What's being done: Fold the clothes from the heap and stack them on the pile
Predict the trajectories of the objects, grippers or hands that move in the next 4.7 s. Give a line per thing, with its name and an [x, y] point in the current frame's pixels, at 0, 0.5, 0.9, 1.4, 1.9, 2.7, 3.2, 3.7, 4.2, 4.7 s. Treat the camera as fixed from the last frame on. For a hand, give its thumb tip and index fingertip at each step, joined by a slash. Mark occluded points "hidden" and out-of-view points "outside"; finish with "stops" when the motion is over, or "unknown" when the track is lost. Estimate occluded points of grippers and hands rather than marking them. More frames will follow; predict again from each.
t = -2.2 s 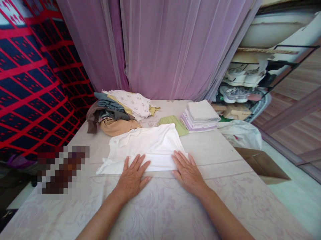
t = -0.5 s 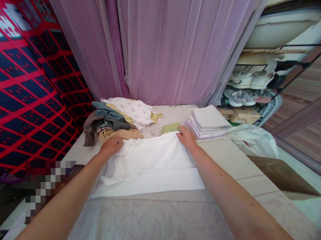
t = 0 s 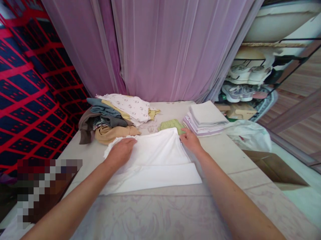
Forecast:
white sleeveless top: [152, 162] [154, 160] [154, 160] [155, 159] [154, 159] [153, 166] [153, 176] [152, 174] stops
left hand: [130, 147]/[137, 144] [140, 159]/[141, 147] [139, 159]/[138, 147] [139, 154]/[135, 142] [141, 155]/[133, 142] [134, 204]/[138, 201] [133, 203]/[127, 212] [137, 200]/[138, 182] [141, 202]/[140, 180] [143, 204]/[139, 178]
right hand: [182, 136]/[181, 130] [182, 151]/[182, 143] [183, 150]/[181, 142] [186, 149]/[185, 141] [184, 154]/[182, 146] [200, 186]/[196, 184] [190, 164]/[188, 166] [186, 161]/[185, 154] [183, 159]/[184, 149] [189, 171]/[188, 159]

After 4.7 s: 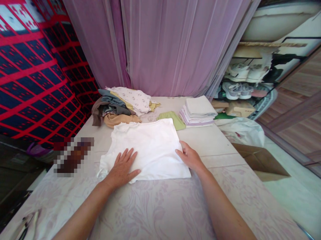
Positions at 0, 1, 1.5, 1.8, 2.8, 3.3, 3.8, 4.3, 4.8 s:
white sleeveless top: [148, 149] [146, 150] [144, 148] [144, 148] [144, 151] [146, 141] stops
left hand: [139, 170]/[137, 153] [147, 184]/[151, 169] [148, 166]/[144, 153] [142, 165]/[140, 153] [109, 172]/[113, 169] [115, 153]/[115, 154] [113, 153]/[113, 147] [138, 164]/[144, 159] [138, 159]/[139, 148]
right hand: [178, 150]/[178, 142] [189, 165]/[188, 155] [164, 165]/[164, 152] [174, 164]/[174, 152] [188, 175]/[184, 173] [179, 146]/[177, 145] [179, 144]/[178, 140] [168, 155]/[165, 151] [166, 156]/[163, 147]

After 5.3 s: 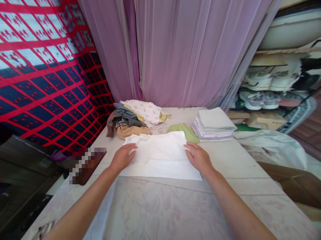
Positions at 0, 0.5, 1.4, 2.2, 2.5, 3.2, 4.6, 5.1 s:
left hand: [134, 151]/[137, 148] [134, 139]/[136, 135] [145, 136]/[144, 135] [138, 150]/[142, 150] [138, 148]/[141, 147] [129, 143]/[132, 141] [144, 151]/[146, 150] [145, 147]/[147, 146]
right hand: [187, 150]/[183, 146] [183, 134]/[179, 132] [182, 132]/[181, 132] [188, 148]/[184, 148] [190, 148]/[187, 147] [187, 142]/[185, 139] [181, 151]/[180, 152] [177, 148]/[173, 147]

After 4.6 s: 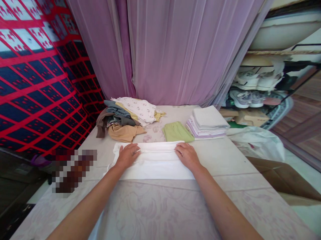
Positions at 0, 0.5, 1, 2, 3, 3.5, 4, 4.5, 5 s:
white sleeveless top: [155, 161] [155, 161] [155, 161] [150, 164] [153, 163] [152, 160] [141, 162] stops
left hand: [139, 152]/[140, 151] [140, 147]/[141, 147] [146, 154]/[145, 144] [105, 169]/[108, 168] [118, 183]/[123, 179] [120, 183]/[123, 178] [119, 183]/[124, 178] [119, 183]/[123, 178] [137, 180]/[140, 177]
right hand: [177, 151]/[175, 152] [173, 148]/[169, 147] [176, 155]/[174, 146] [184, 152]/[184, 146] [186, 159]/[192, 159] [186, 160]/[192, 153] [161, 158]/[161, 145] [152, 161]/[156, 161] [161, 146]/[163, 147]

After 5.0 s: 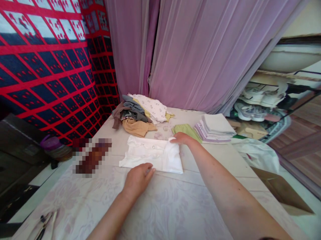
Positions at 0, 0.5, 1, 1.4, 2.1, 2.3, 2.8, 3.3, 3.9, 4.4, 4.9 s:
white sleeveless top: [152, 155] [152, 153] [152, 153] [151, 154] [166, 160] [169, 162] [159, 161] [156, 163] [157, 162] [158, 161] [159, 145]
left hand: [153, 170]/[153, 168] [166, 164]/[166, 161] [156, 162]/[156, 165] [175, 172]/[171, 158] [191, 173]/[192, 167] [190, 175]/[193, 169] [151, 162]/[137, 155] [144, 168]/[139, 155] [146, 168]/[145, 160] [146, 165]/[143, 165] [145, 150]/[147, 146]
right hand: [172, 143]/[173, 144] [173, 142]/[170, 143] [169, 138]/[166, 136] [171, 148]/[172, 149] [195, 158]/[189, 152] [199, 162]/[191, 157] [157, 146]/[153, 142] [155, 139]/[154, 135] [161, 163]/[157, 155] [161, 147]/[158, 141] [170, 140]/[165, 135]

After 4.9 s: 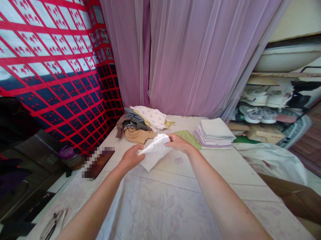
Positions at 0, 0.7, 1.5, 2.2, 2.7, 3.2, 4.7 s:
white sleeveless top: [155, 151] [159, 162] [160, 164] [161, 158] [165, 158] [161, 159] [165, 170]
left hand: [142, 155]/[144, 151] [154, 175]/[157, 167] [145, 166]/[142, 165] [146, 158]/[145, 149] [156, 156]/[156, 148] [152, 162]/[150, 160] [150, 163]/[148, 162]
right hand: [165, 145]/[161, 140] [173, 170]/[169, 169] [173, 155]/[169, 152] [164, 152]/[164, 151] [182, 161]/[183, 166] [173, 153]/[174, 156] [180, 168]/[180, 171]

